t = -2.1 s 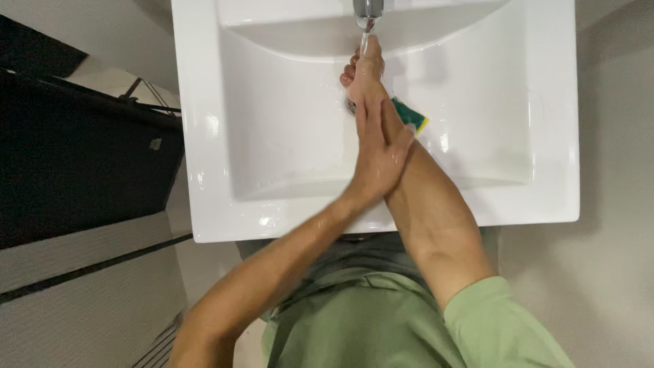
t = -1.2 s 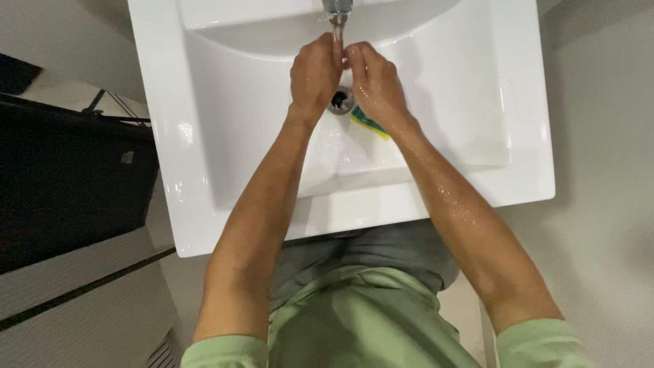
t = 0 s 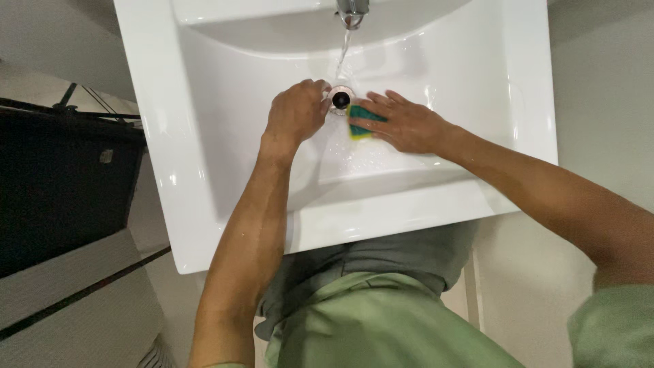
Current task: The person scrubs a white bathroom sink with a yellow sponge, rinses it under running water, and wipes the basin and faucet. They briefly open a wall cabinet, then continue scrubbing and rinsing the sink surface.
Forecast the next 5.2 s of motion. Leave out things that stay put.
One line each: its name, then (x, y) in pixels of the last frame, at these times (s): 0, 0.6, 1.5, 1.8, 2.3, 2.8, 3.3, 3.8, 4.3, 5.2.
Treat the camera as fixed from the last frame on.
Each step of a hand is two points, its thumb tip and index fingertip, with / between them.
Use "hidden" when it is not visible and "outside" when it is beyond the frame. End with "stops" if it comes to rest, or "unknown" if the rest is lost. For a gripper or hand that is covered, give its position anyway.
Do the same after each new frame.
yellow and green sponge: (368, 120) (416, 112) (578, 97) (577, 162) (509, 152) (512, 49) (524, 149) (489, 161) (477, 55) (426, 155)
left hand: (330, 100)/(327, 90) (354, 111)/(355, 95) (527, 119)/(568, 91) (500, 172)/(547, 163) (472, 160)/(476, 136) (486, 49)/(489, 35) (501, 154)/(510, 136) (460, 168)/(471, 150) (466, 49)/(463, 29) (400, 160)/(412, 143)
right hand: (375, 137)/(352, 120) (427, 117)/(416, 100) (641, 153)/(613, 131) (633, 157)/(598, 141) (589, 133)/(564, 131) (565, 131)/(545, 129) (570, 128)/(550, 125) (562, 128)/(542, 129) (556, 122)/(535, 124) (421, 150)/(421, 126)

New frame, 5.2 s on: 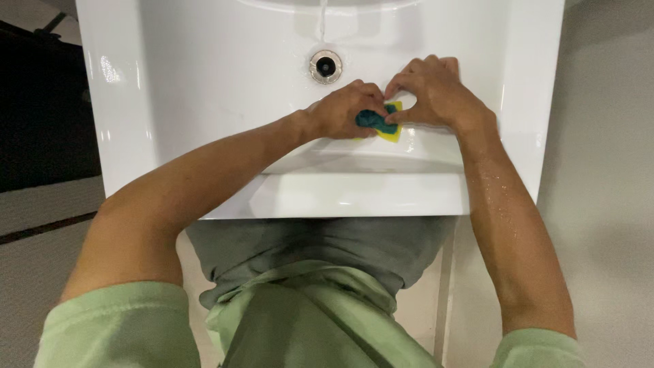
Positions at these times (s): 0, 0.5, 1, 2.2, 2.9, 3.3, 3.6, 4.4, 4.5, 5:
yellow and green sponge: (381, 121) (389, 92) (407, 64) (326, 43) (387, 109) (392, 60) (383, 140) (323, 76) (320, 62) (414, 88)
left hand: (370, 135)/(383, 118) (386, 106)/(392, 90) (405, 76)/(411, 57) (312, 61)/(314, 36) (382, 123)/(389, 98) (392, 90)/(391, 47) (371, 155)/(400, 134) (323, 95)/(332, 65) (314, 83)/(317, 49) (417, 124)/(422, 73)
right hand: (390, 126)/(394, 100) (389, 109)/(398, 80) (414, 78)/(416, 53) (415, 66)/(409, 59) (418, 56)/(412, 52) (423, 48)/(418, 44) (426, 54)/(419, 47) stops

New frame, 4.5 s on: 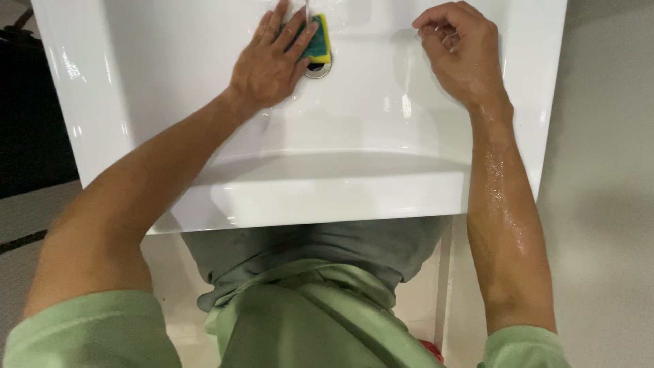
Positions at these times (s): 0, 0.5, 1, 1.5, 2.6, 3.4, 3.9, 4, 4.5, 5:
yellow and green sponge: (313, 40) (414, 70) (338, 82) (392, 32) (317, 38) (399, 114) (382, 87) (388, 67) (346, 75) (306, 82)
left hand: (307, 63)/(309, 26) (416, 109)/(423, 54) (331, 105)/(350, 71) (389, 56)/(382, 11) (319, 59)/(323, 21) (364, 136)/(402, 119) (269, 60)/(275, 52) (258, 28)/(261, 27) (250, 12)/(245, 23) (245, 14)/(246, 23)
right hand: (426, 33)/(419, 29) (425, 31)/(418, 27) (427, 34)/(420, 31) (431, 31)/(424, 22) (435, 35)/(425, 29) (417, 42)/(416, 34) (385, 101)/(373, 70) (387, 81)/(381, 50) (262, 78)/(253, 45) (306, 102)/(286, 72)

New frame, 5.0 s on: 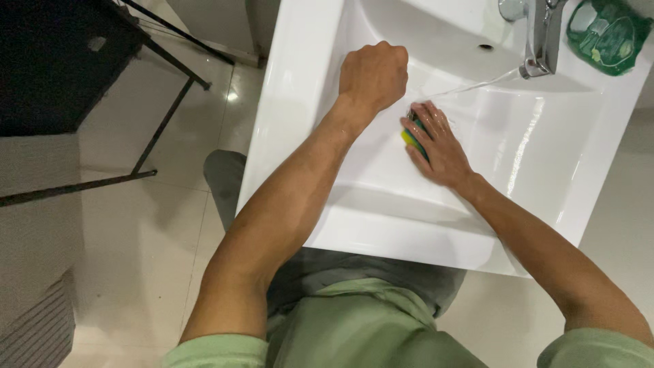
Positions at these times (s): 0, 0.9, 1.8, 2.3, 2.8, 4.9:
yellow and green sponge: (416, 133) (447, 137) (461, 139) (438, 113) (384, 143) (345, 187)
left hand: (391, 67)/(387, 74) (393, 56)/(389, 61) (400, 65)/(390, 70) (400, 70)/(388, 73) (402, 69)/(393, 67) (387, 80)/(380, 90)
right hand: (407, 148)/(402, 120) (437, 144)/(441, 113) (471, 156)/(447, 138) (433, 120)/(439, 93) (389, 159)/(374, 141) (365, 195)/(346, 184)

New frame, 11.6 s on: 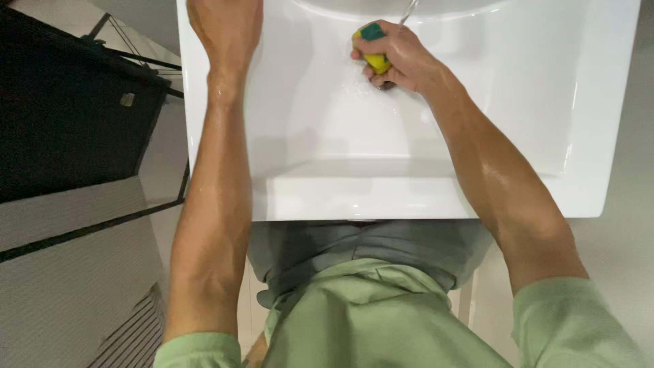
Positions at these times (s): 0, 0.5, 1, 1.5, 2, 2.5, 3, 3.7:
yellow and green sponge: (373, 47) (363, 33) (353, 19) (362, 20) (349, 11) (372, 35) (364, 10) (363, 11)
right hand: (358, 37)/(361, 40) outside/(361, 12) outside/(358, 18) outside outside outside outside (364, 22)/outside

